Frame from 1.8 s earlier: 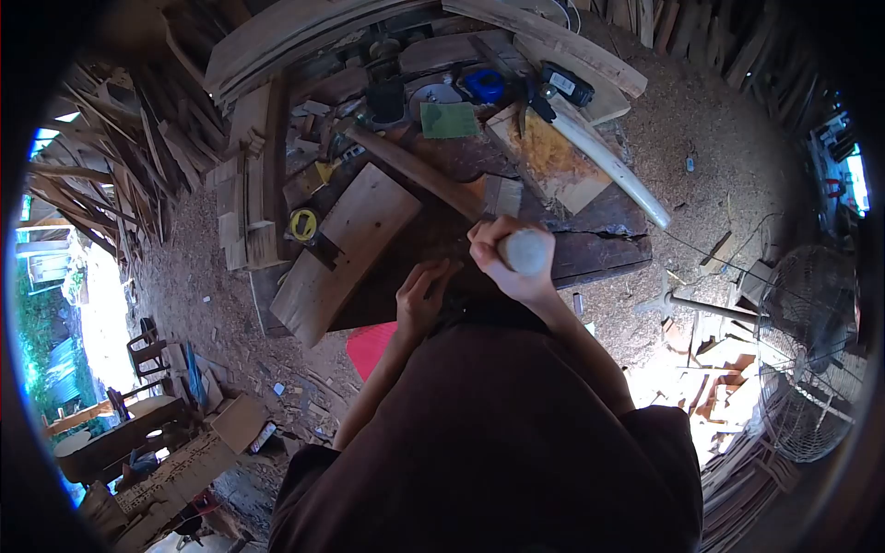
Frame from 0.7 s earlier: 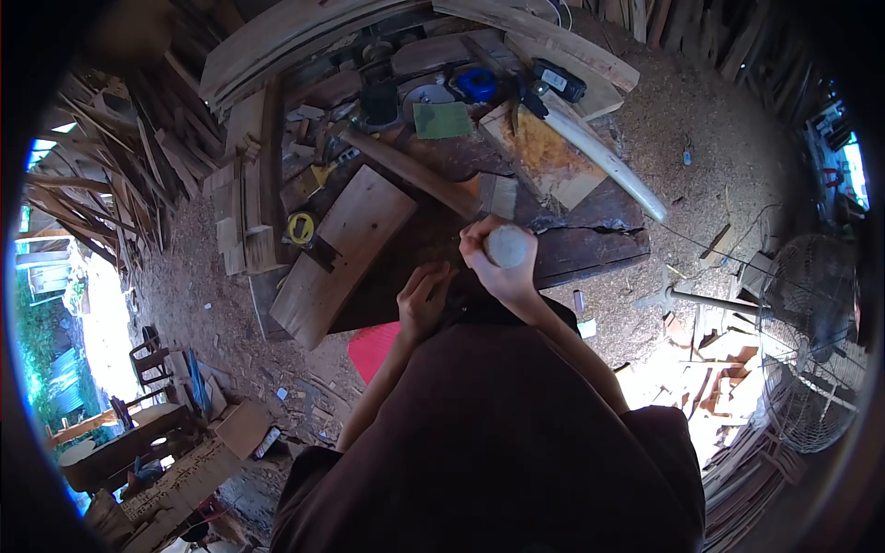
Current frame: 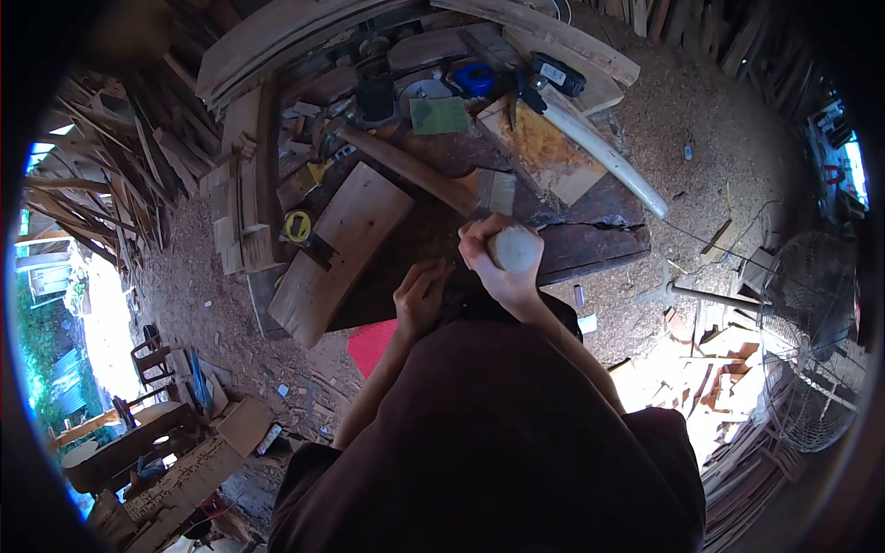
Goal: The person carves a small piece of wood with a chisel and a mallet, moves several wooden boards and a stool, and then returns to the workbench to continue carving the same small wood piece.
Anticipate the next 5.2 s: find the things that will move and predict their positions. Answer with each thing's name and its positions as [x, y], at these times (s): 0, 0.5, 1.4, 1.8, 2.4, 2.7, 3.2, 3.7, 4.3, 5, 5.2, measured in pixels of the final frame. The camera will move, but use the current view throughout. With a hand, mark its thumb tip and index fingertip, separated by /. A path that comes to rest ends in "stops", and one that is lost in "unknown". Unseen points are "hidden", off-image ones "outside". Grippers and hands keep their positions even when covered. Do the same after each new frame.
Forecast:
chisel with a thick wooden handle: [505, 249] [509, 243] [551, 264] [539, 265] [505, 255] [505, 249] [515, 242] [515, 226] [510, 220] [493, 237] [497, 243]
small wood piece: [448, 267] [446, 263] [442, 268] [448, 270] [456, 272] [457, 265] [462, 261] [465, 260] [462, 261] [457, 265] [455, 266]
left hand: [446, 273]/[442, 268] [446, 272]/[440, 267] [430, 268]/[429, 246] [449, 278]/[455, 263] [457, 277]/[452, 266] [459, 272]/[455, 263] [462, 267]/[459, 259] [465, 265]/[462, 255] [457, 264]/[459, 256] [452, 265]/[452, 261] [449, 270]/[451, 266]
right hand: [463, 237]/[473, 243] [469, 229]/[476, 237] [513, 255]/[525, 264] [497, 260]/[510, 265] [461, 252]/[473, 253] [464, 247]/[476, 249] [476, 235]/[488, 242] [476, 224]/[487, 232] [472, 220]/[483, 228] [462, 235]/[474, 239] [459, 244]/[473, 248]

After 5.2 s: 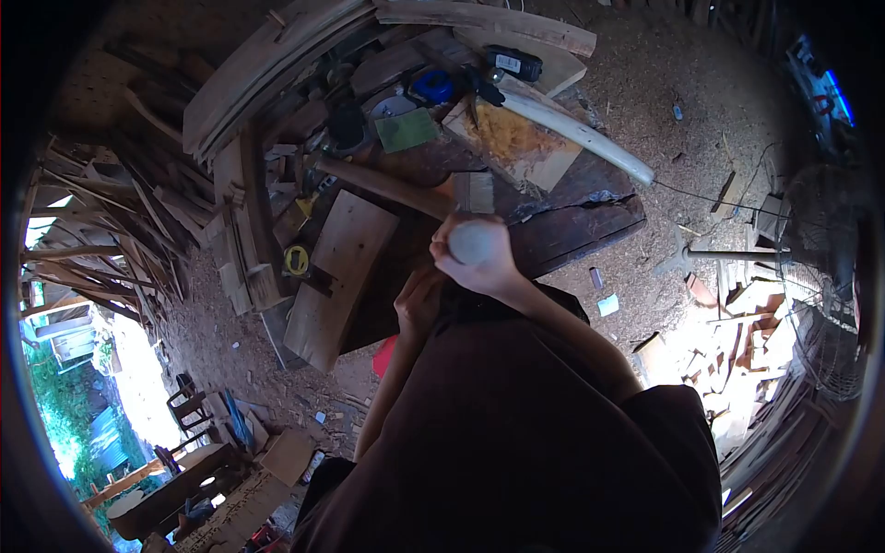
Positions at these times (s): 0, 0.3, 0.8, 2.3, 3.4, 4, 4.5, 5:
chisel with a thick wooden handle: [469, 245] [498, 232] [475, 261] [508, 230] [493, 223] [490, 231] [503, 233] [507, 223]
right hand: [432, 252]/[445, 254] [460, 232]/[468, 239] [441, 269]/[456, 275] [469, 226]/[478, 231] [452, 228]/[461, 232] [448, 230]/[459, 236] [459, 230]/[468, 234] [469, 221]/[476, 224]

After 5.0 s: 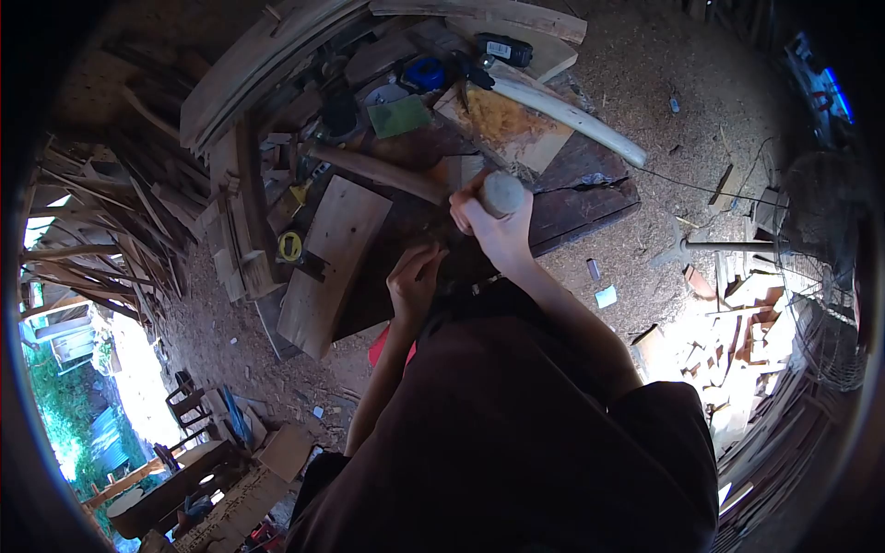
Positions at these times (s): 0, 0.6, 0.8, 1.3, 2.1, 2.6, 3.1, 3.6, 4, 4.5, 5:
chisel with a thick wooden handle: [495, 198] [488, 205] [482, 206] [491, 222] [520, 275] [518, 272] [473, 320] [477, 308] [476, 304] stops
small wood piece: [441, 254] [443, 256] [444, 256] [409, 254] [428, 264] [443, 268] stops
left hand: [441, 252]/[434, 246] [443, 255]/[437, 249] [445, 256]/[439, 250] [396, 261]/[390, 253] [429, 271]/[421, 262] [448, 283]/[441, 278] [452, 279]/[444, 279] stops
right hand: [457, 197]/[464, 199] [451, 205]/[459, 207] [448, 208]/[455, 209] [455, 232]/[463, 231] [515, 297]/[509, 258] [479, 270]/[490, 271] [453, 327]/[469, 332] [458, 314]/[467, 320] [453, 302]/[460, 308] stops

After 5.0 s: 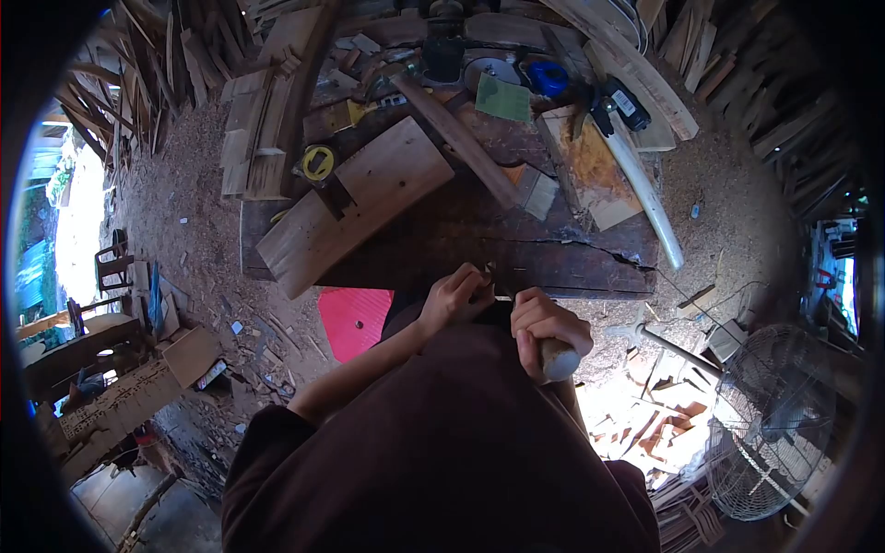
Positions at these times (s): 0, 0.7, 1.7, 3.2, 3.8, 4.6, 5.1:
chisel with a thick wooden handle: [543, 337] [527, 339] [532, 353] [530, 348] [612, 315] [534, 340] [541, 335]
small wood piece: [488, 272] [489, 276] [492, 276] [493, 279] [482, 221] [482, 251] [488, 253]
left hand: [487, 289]/[481, 286] [489, 292]/[484, 289] [489, 294]/[485, 290] [491, 298]/[487, 291] [481, 230]/[470, 230] [480, 266]/[473, 263] [487, 267]/[481, 263]
right hand: [521, 326]/[531, 338] [502, 331]/[512, 341] [504, 351]/[515, 358] [508, 340]/[518, 349] [583, 311]/[598, 321] [509, 333]/[519, 343] [516, 338]/[527, 344]

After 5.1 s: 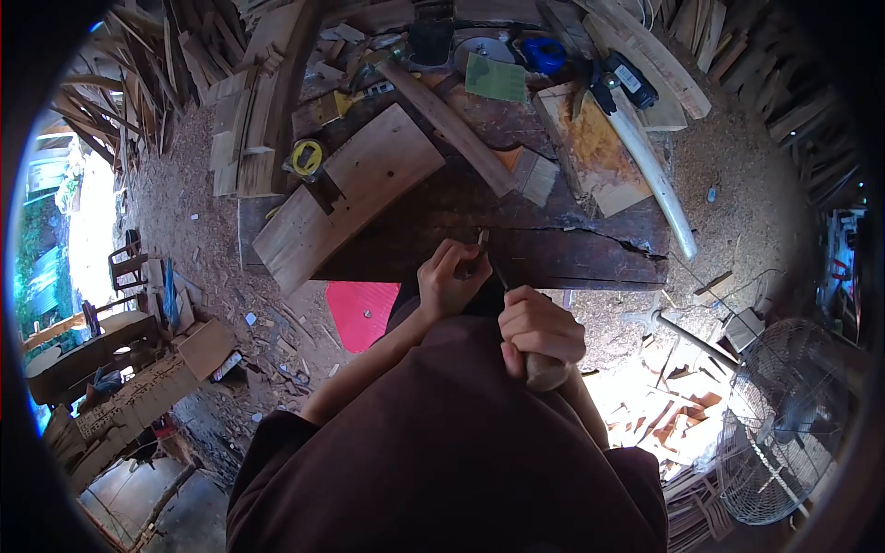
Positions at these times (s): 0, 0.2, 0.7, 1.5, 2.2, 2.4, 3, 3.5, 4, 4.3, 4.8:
chisel with a thick wooden handle: [528, 336] [526, 321] [524, 315] [522, 306] [527, 303] [522, 311] [520, 310] [526, 313] [508, 318] [511, 322] [506, 328]
right hand: [501, 339]/[513, 346] [500, 323]/[512, 332] [494, 320]/[506, 328] [494, 302]/[503, 314] [501, 293]/[508, 305] [495, 309]/[505, 319] [496, 310]/[506, 319] [503, 309]/[511, 319] [489, 318]/[499, 331] [486, 318]/[497, 328] [479, 323]/[488, 331]

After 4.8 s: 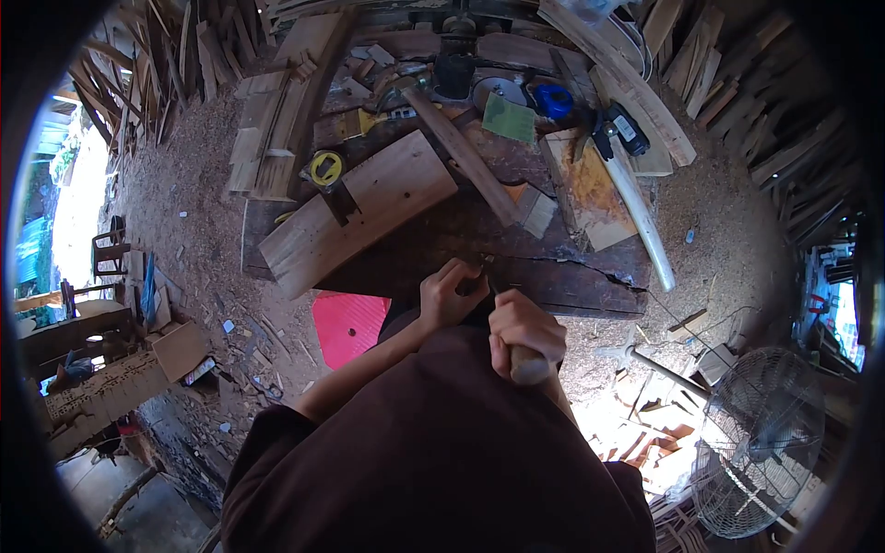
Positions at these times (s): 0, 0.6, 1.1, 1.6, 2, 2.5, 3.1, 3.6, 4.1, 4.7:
chisel with a thick wooden handle: [517, 337] [525, 330] [534, 337] [548, 345] [546, 339] [541, 354] [513, 352] [506, 356] [512, 345] [564, 313]
small wood piece: [484, 270] [490, 267] [495, 269] [501, 268] [497, 272] [497, 269] [495, 276] [493, 280] [494, 275] [423, 236]
left hand: [484, 279]/[474, 277] [491, 278]/[481, 277] [496, 280]/[485, 279] [497, 281]/[486, 279] [496, 277]/[485, 274] [497, 276]/[485, 274] [497, 277]/[487, 273] [495, 281]/[485, 277] [493, 281]/[482, 280] [417, 241]/[429, 211]
right hand: [493, 333]/[502, 339] [503, 320]/[511, 330] [510, 324]/[520, 333] [523, 331]/[532, 341] [526, 329]/[536, 339] [516, 336]/[525, 346] [490, 340]/[499, 348] [483, 343]/[492, 354] [492, 324]/[499, 332] [541, 337]/[549, 300]

